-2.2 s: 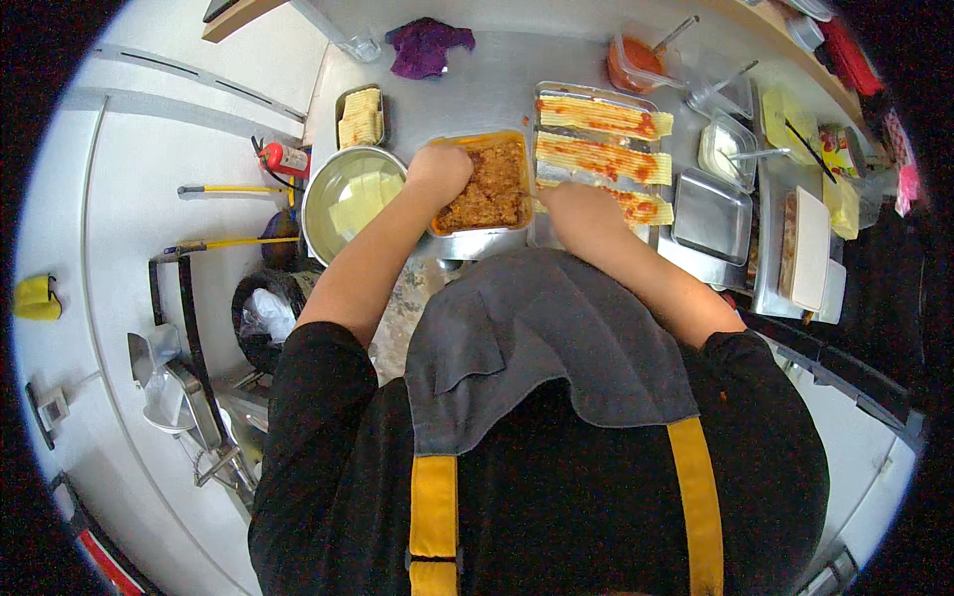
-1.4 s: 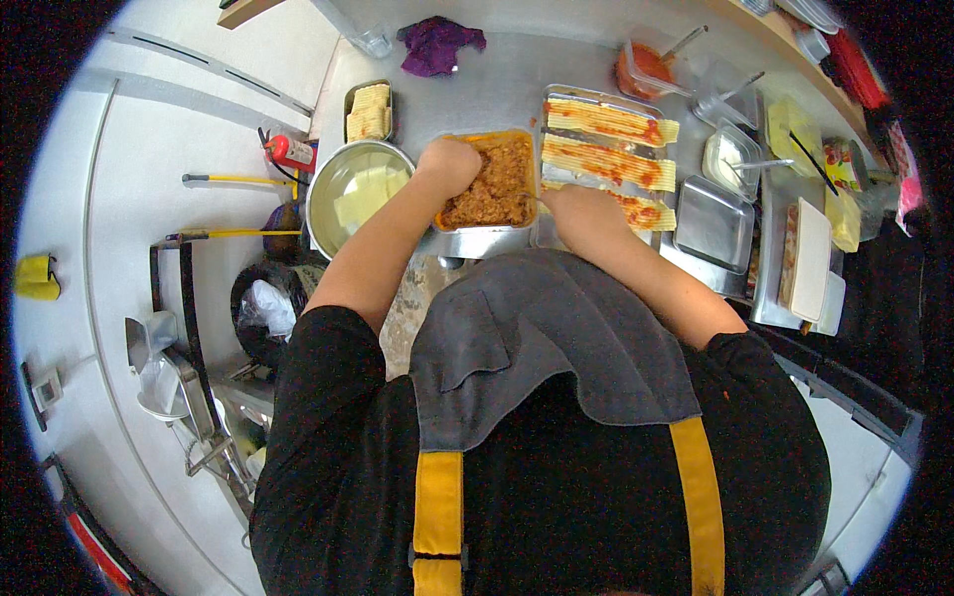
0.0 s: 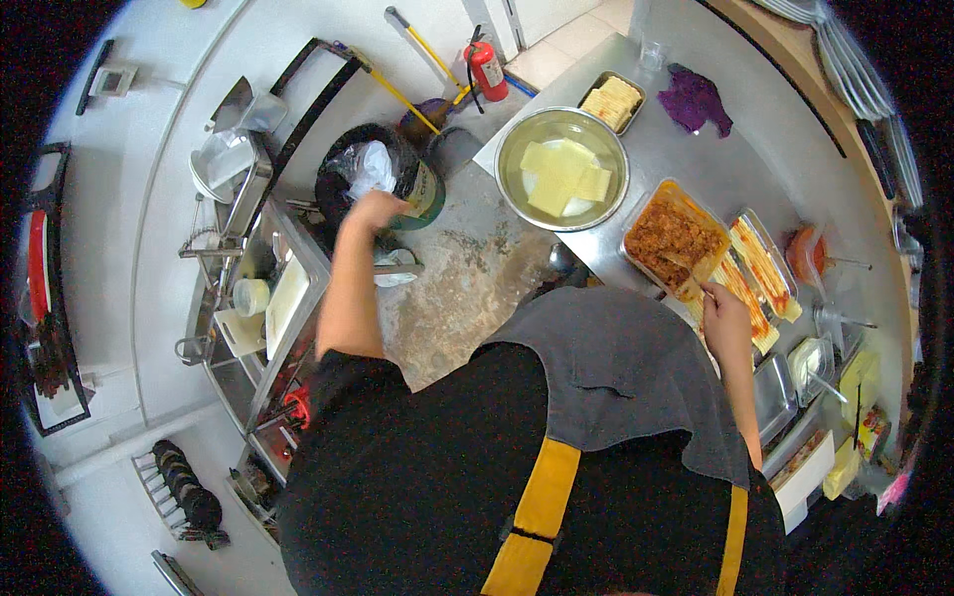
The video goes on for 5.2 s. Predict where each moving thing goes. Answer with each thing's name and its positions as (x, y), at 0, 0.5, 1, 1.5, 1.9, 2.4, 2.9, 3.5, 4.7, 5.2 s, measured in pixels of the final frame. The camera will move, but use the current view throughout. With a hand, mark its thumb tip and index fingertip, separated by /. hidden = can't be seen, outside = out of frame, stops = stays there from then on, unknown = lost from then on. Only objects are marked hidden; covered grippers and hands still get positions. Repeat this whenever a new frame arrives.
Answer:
metal spoon: (695, 277) (701, 275) (697, 249) (702, 252) (684, 276) (680, 284) (667, 279) (673, 278) (699, 259) (712, 266)
left hand: (409, 211)/(398, 210) (447, 254)/(437, 236) (637, 264)/(653, 197) (640, 272)/(645, 196) (643, 271)/(643, 194) (646, 274)/(644, 195) (643, 273)/(642, 197) (640, 271)/(640, 195) (643, 248)/(654, 191) (636, 267)/(628, 196)
right hand: (710, 295)/(706, 284) (714, 292)/(709, 280) (703, 263)/(704, 264) (709, 271)/(707, 268) (692, 296)/(690, 298) (687, 297)/(681, 296) (664, 277)/(665, 286) (677, 272)/(680, 279) (714, 293)/(718, 282) (714, 293)/(713, 284)

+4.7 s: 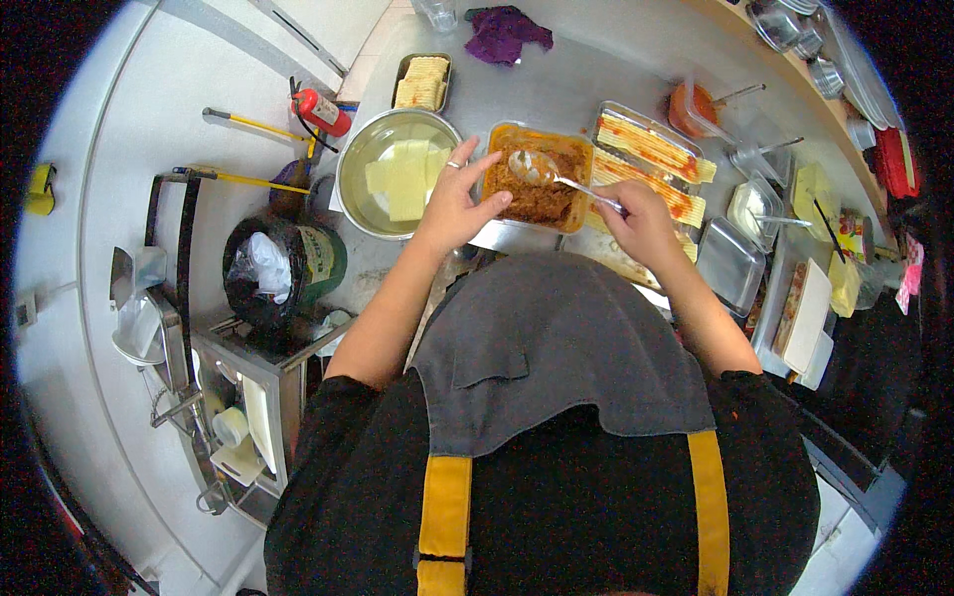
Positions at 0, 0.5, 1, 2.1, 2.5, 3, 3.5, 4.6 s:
metal spoon: (566, 182) (587, 180) (568, 172) (517, 194) (549, 140) (530, 184) (523, 169) (571, 218)
left hand: (506, 204)/(488, 145) (514, 224)/(470, 164) (512, 224)/(472, 158) (514, 226)/(473, 158) (513, 227)/(472, 160) (514, 228)/(472, 161) (513, 227)/(472, 160) (513, 226)/(481, 165)
right hand: (600, 205)/(598, 192) (604, 204)/(600, 195) (584, 192)/(580, 186) (537, 204)/(535, 202) (573, 156)/(568, 155) (558, 187)/(548, 190) (544, 180)/(545, 179) (577, 228)/(574, 223)

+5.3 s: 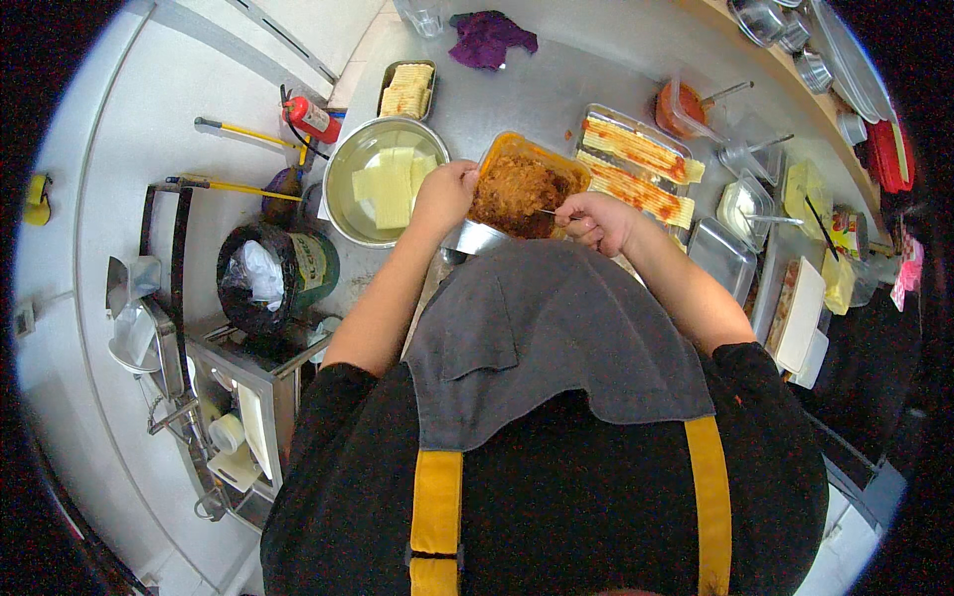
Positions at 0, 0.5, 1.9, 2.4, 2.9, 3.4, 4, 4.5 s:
plastic tub of meat filling: (526, 186) (514, 162) (516, 155) stops
metal spoon: (549, 212) (555, 166) (532, 157) (558, 160) (550, 128) (537, 160) (528, 180) (555, 182)
left hand: (476, 175)/(473, 167) (467, 136)/(458, 141) (485, 195)/(458, 154) (489, 189)/(462, 150) stops
right hand: (559, 212)/(574, 216) (561, 174)/(558, 166) (553, 167)/(554, 164) (582, 171)/(572, 161) (567, 151)/(559, 138) (559, 173)/(558, 165) (537, 183)/(536, 183) (574, 190)/(565, 188)

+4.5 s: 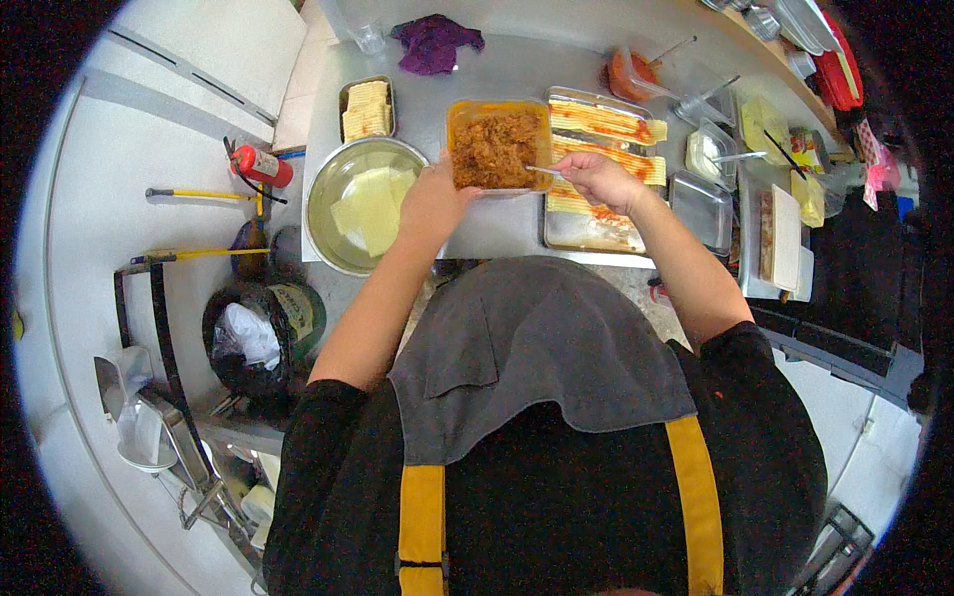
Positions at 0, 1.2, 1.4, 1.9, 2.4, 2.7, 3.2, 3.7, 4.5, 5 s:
metal spoon: (540, 170) (602, 198) (607, 199) (613, 197) (621, 213) (618, 217) (631, 189) (528, 167) (595, 163) (638, 209)
left hand: (476, 192)/(439, 153) (577, 228)/(578, 195) (578, 228)/(582, 199) (576, 229)/(578, 206) (572, 228)/(577, 206) (565, 224)/(566, 196) (553, 231)/(547, 212) (484, 199)/(492, 203) (525, 237)/(524, 236) (593, 220)/(607, 198)
right hand: (560, 173)/(551, 174) (618, 211)/(605, 201) (625, 215)/(612, 206) (637, 217)/(624, 204) (643, 227)/(630, 217) (639, 231)/(625, 219) (650, 208)/(638, 195) (550, 174)/(541, 174) (626, 169)/(615, 168) (655, 224)/(647, 216)

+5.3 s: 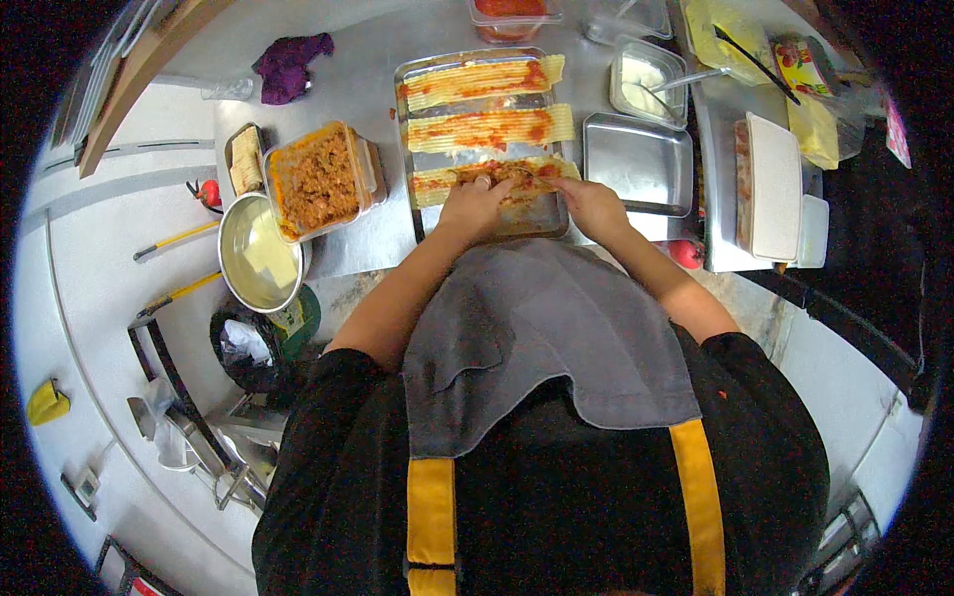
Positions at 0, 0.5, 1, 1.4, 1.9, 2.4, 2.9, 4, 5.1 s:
metal spoon: (541, 179) (544, 171) (553, 181) (561, 177) (574, 133) (353, 145) (348, 188) (494, 103) (517, 124)
left hand: (495, 209)/(508, 180) (486, 215)/(481, 190) (488, 196)/(473, 167) (513, 191)/(500, 164) (457, 202)/(440, 170) (325, 228)/(280, 214) (333, 225)/(288, 211) (364, 210)/(343, 178) (480, 164)/(479, 120)
right hand: (567, 195)/(557, 184) (569, 188)/(561, 177) (571, 195)/(565, 186) (578, 188)/(572, 181) (588, 150)/(579, 142) (389, 141)/(381, 136) (366, 189)/(362, 186) (511, 110)/(502, 105) (537, 134)/(525, 127)

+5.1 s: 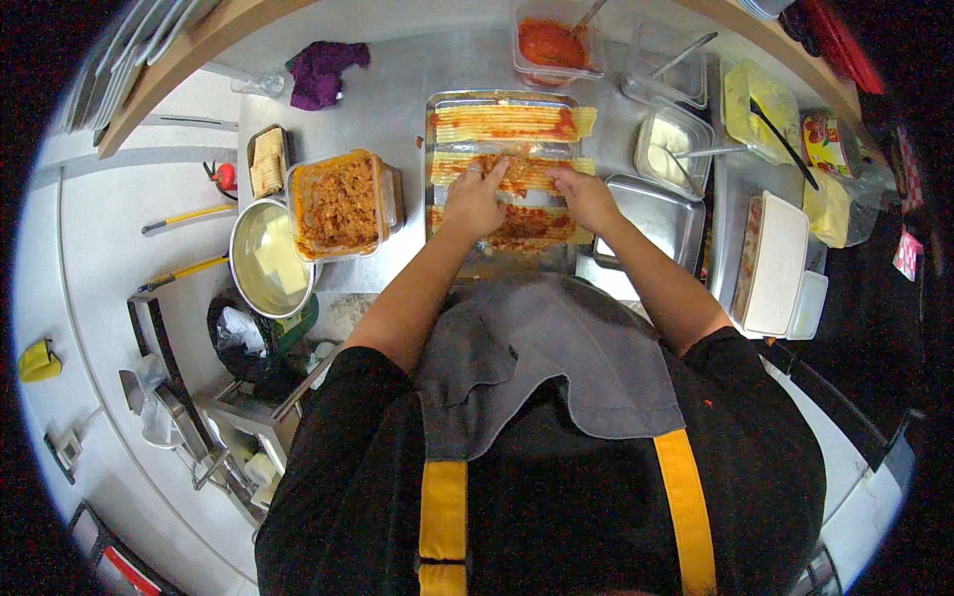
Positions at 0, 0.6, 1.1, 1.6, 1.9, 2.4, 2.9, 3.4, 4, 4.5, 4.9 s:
metal spoon: (540, 170) (540, 168) (538, 166) (550, 182) (548, 178) (551, 160) (354, 201) (379, 222) (455, 183) (569, 175) (570, 181)
left hand: (498, 205)/(503, 161) (506, 208)/(505, 164) (501, 206)/(494, 164) (485, 198)/(481, 165) (491, 205)/(489, 174) (467, 207)/(463, 165) (343, 250)/(293, 227) (351, 248)/(310, 224) (365, 228)/(348, 196) (502, 182)/(524, 156) (508, 188)/(521, 164)
right hand: (558, 183)/(547, 173) (559, 183)/(547, 173) (556, 184)/(545, 171) (581, 205)/(565, 182) (581, 201)/(562, 181) (579, 186)/(570, 171) (386, 200)/(382, 195) (396, 217)/(396, 213) (489, 188)/(479, 185) (586, 184)/(580, 178) (579, 186)/(572, 185)

